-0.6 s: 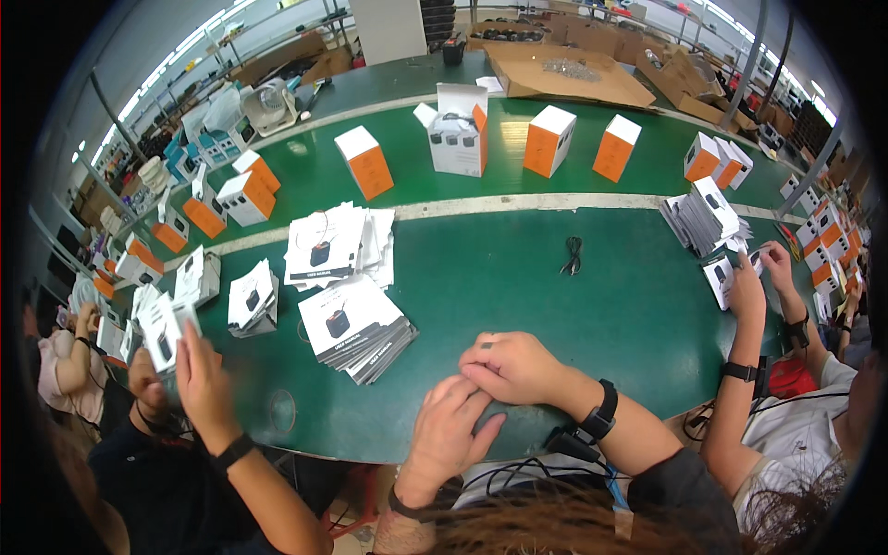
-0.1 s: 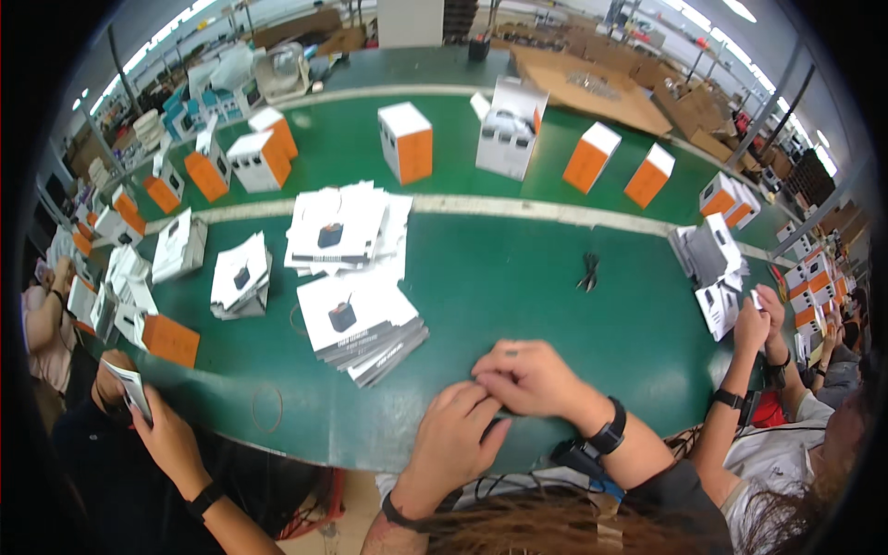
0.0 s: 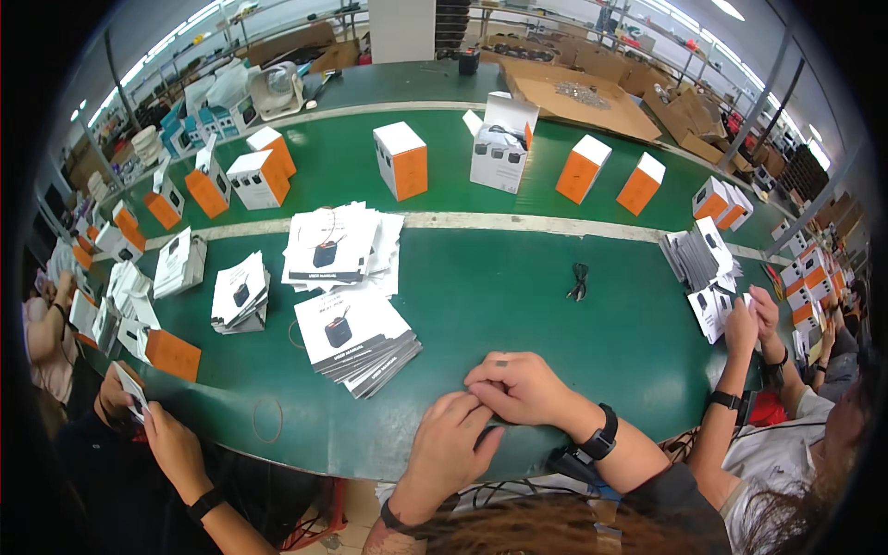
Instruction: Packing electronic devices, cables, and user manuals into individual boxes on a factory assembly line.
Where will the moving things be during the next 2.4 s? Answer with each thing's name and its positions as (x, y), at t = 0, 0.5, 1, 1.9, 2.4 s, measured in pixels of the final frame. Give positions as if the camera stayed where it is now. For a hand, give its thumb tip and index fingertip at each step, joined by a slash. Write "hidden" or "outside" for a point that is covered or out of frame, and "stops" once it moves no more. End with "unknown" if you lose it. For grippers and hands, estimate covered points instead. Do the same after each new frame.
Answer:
open white and orange product box: (501, 148) (532, 139) (549, 146) (529, 357) (526, 341)
left hand: (499, 434)/(495, 407) (549, 384)/(542, 370) (551, 371)/(545, 358) (319, 357)/(260, 336) (335, 342)/(286, 312)
right hand: (477, 389)/(472, 384) (513, 176)/(519, 145) (541, 157)/(544, 154) (520, 401)/(513, 386) (492, 421)/(489, 399)

